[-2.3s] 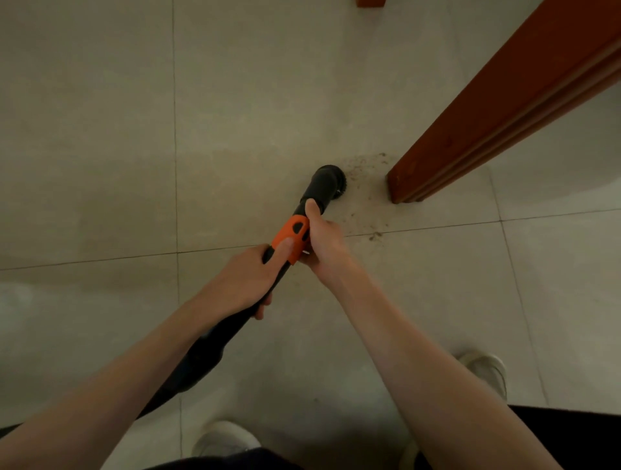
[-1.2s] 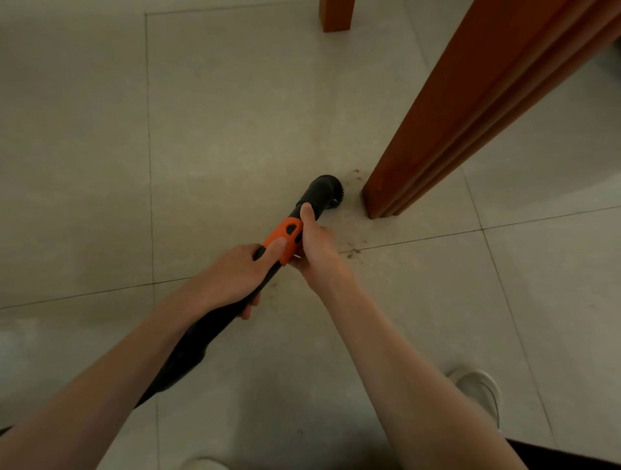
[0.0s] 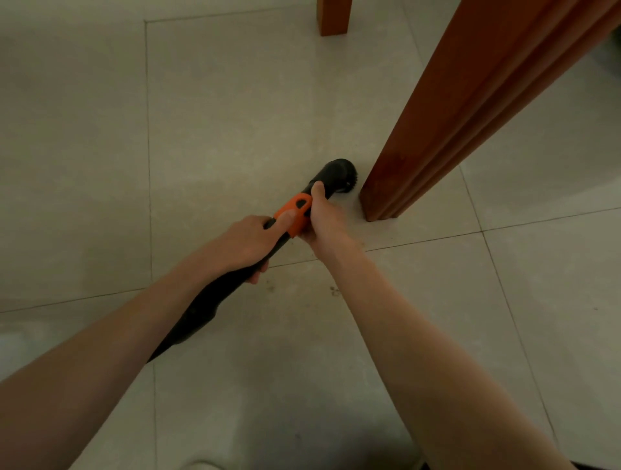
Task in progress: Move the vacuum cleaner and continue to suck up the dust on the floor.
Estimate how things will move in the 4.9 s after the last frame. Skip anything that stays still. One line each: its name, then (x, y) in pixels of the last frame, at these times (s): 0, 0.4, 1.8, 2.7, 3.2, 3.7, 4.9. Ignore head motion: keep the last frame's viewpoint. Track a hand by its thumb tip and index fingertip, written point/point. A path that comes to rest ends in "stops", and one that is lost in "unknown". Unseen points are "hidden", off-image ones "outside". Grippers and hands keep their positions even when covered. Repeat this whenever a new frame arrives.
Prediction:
black vacuum hose with orange-collared handle and brush nozzle: (275, 239) (239, 266) (152, 409) (193, 379) (213, 331) (242, 332) (270, 313)
left hand: (297, 212)/(283, 243) (253, 238)/(244, 273) (159, 384)/(164, 404) (199, 354)/(198, 386) (217, 306)/(216, 337) (254, 303)/(247, 335) (292, 286)/(277, 309)
right hand: (313, 184)/(302, 205) (267, 202)/(261, 225) (174, 336)/(184, 348) (222, 307)/(224, 326) (237, 268)/(237, 284) (271, 269)/(271, 286) (303, 259)/(301, 273)

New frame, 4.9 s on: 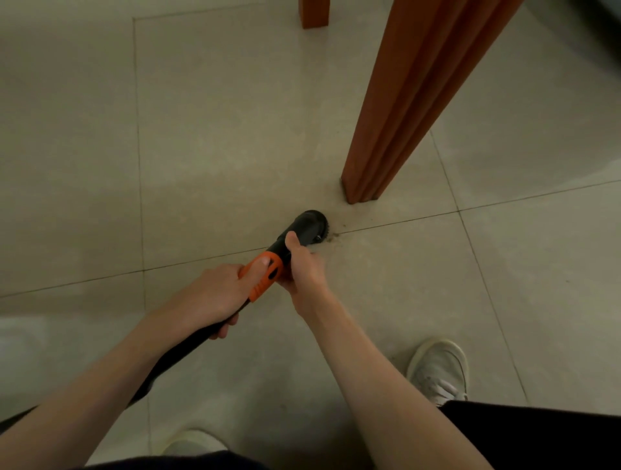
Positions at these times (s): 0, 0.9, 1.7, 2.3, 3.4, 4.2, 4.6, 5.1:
black vacuum hose with orange-collared handle and brush nozzle: (252, 286) (320, 267) (269, 297) (263, 322) (162, 365) (161, 361) (148, 364) (174, 358)
left hand: (269, 257)/(258, 283) (340, 245)/(318, 271) (289, 275)/(271, 300) (281, 304)/(260, 328) (169, 338)/(171, 353) (163, 321)/(172, 340) (151, 324)/(152, 347) (179, 320)/(183, 341)
right hand: (284, 236)/(283, 251) (353, 225)/(348, 238) (302, 250)/(299, 260) (300, 277)/(289, 284) (194, 296)/(196, 310) (183, 282)/(191, 292) (176, 295)/(192, 302) (201, 289)/(215, 296)

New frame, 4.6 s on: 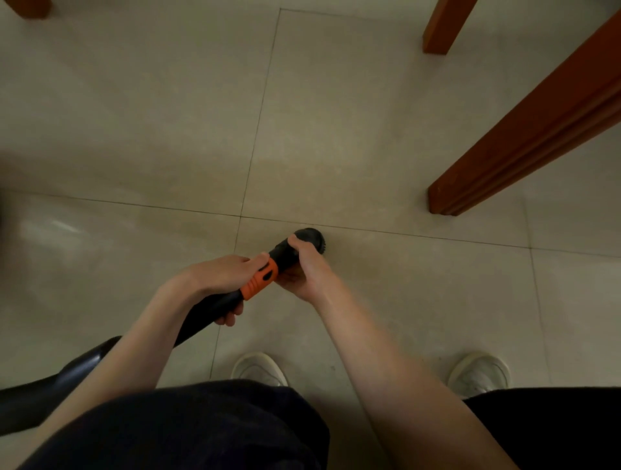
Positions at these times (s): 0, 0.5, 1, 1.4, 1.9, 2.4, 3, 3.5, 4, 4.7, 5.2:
black vacuum hose with orange-collared handle and brush nozzle: (247, 289) (269, 290) (296, 316) (307, 328) (357, 350) (367, 332) (383, 275) (407, 266) (335, 280) (219, 240) (116, 278)
left hand: (270, 253)/(256, 276) (294, 257)/(281, 279) (334, 286)/(317, 302) (356, 307)/(336, 315) (396, 346)/(372, 350) (403, 330)/(376, 334) (409, 264)/(384, 277) (431, 252)/(405, 266) (350, 260)/(337, 275) (224, 249)/(215, 251) (113, 272)/(108, 276)
right hand: (282, 240)/(283, 252) (302, 242)/(303, 253) (345, 273)/(337, 283) (368, 300)/(359, 308) (418, 337)/(394, 344) (418, 317)/(398, 321) (426, 250)/(406, 261) (457, 227)/(437, 239) (380, 230)/(369, 245) (267, 154)/(266, 173) (124, 226)/(139, 236)

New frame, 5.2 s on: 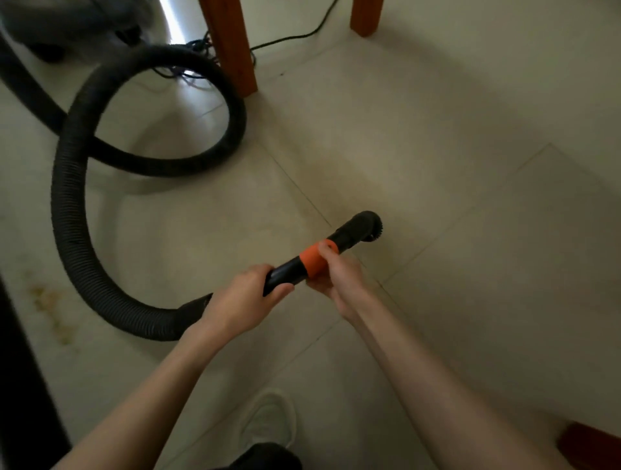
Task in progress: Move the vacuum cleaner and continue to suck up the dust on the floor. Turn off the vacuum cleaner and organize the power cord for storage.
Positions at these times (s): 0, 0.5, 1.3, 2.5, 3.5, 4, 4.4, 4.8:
black vacuum hose with orange-collared handle and brush nozzle: (283, 276) (197, 249) (285, 317) hidden hidden hidden outside outside
left hand: (291, 279)/(281, 271) (203, 249)/(185, 249) (291, 320)/(278, 317) unknown
right hand: (317, 245)/(315, 254) (225, 219)/(225, 229) (319, 281)/(309, 290) unknown

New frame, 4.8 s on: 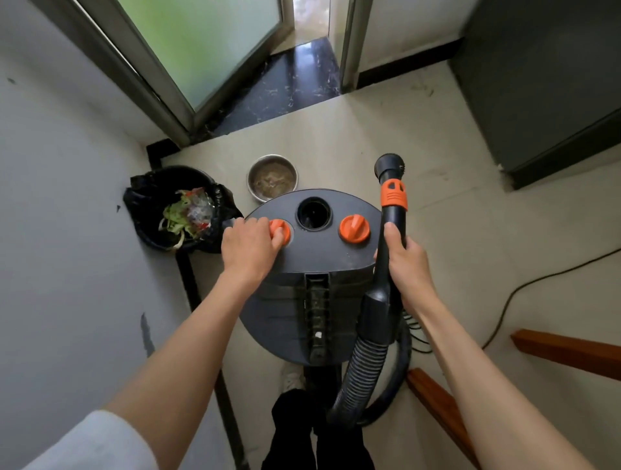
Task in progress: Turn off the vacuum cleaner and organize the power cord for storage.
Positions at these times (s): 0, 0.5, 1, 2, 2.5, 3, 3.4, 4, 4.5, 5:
black vacuum hose with orange-collared handle and brush nozzle: (381, 300) (385, 302) (392, 303) (405, 300) (459, 311) (443, 396) outside outside outside outside
left hand: (276, 222)/(262, 236) (286, 218)/(271, 233) (360, 215)/(343, 231) (415, 354)/(396, 324) (482, 369)/(470, 320) outside/(500, 417) unknown
right hand: (387, 222)/(378, 242) (385, 226)/(379, 245) (394, 225)/(386, 241) (444, 208)/(420, 223) (397, 408)/(379, 382) outside/(360, 448) outside outside outside outside

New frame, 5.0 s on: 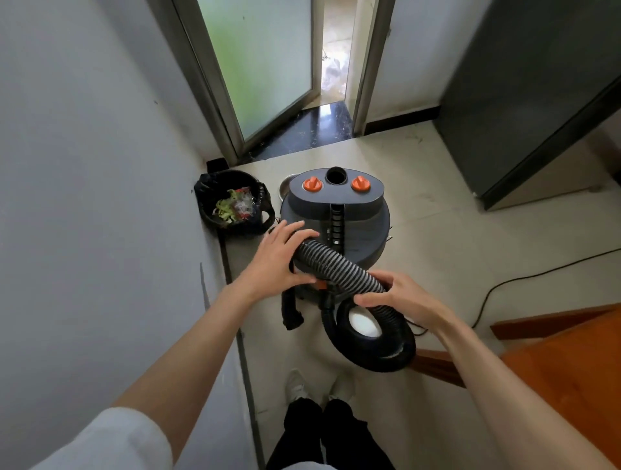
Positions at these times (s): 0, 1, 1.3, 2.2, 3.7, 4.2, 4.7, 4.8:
black vacuum hose with orange-collared handle and brush nozzle: (335, 267) (364, 173) (421, 150) (382, 359) outside (386, 370) (335, 288) (335, 279)
left hand: (313, 277)/(316, 232) (364, 241)/(336, 206) (364, 214)/(349, 178) (322, 335)/(303, 307) outside (343, 380)/(343, 332) (321, 292)/(321, 270) (322, 283)/(320, 261)
right hand: (351, 301)/(348, 282) (387, 123)/(387, 112) (493, 90)/(469, 123) (400, 397)/(389, 364) outside (404, 411)/(404, 380) (342, 297)/(355, 294) (342, 287)/(354, 287)

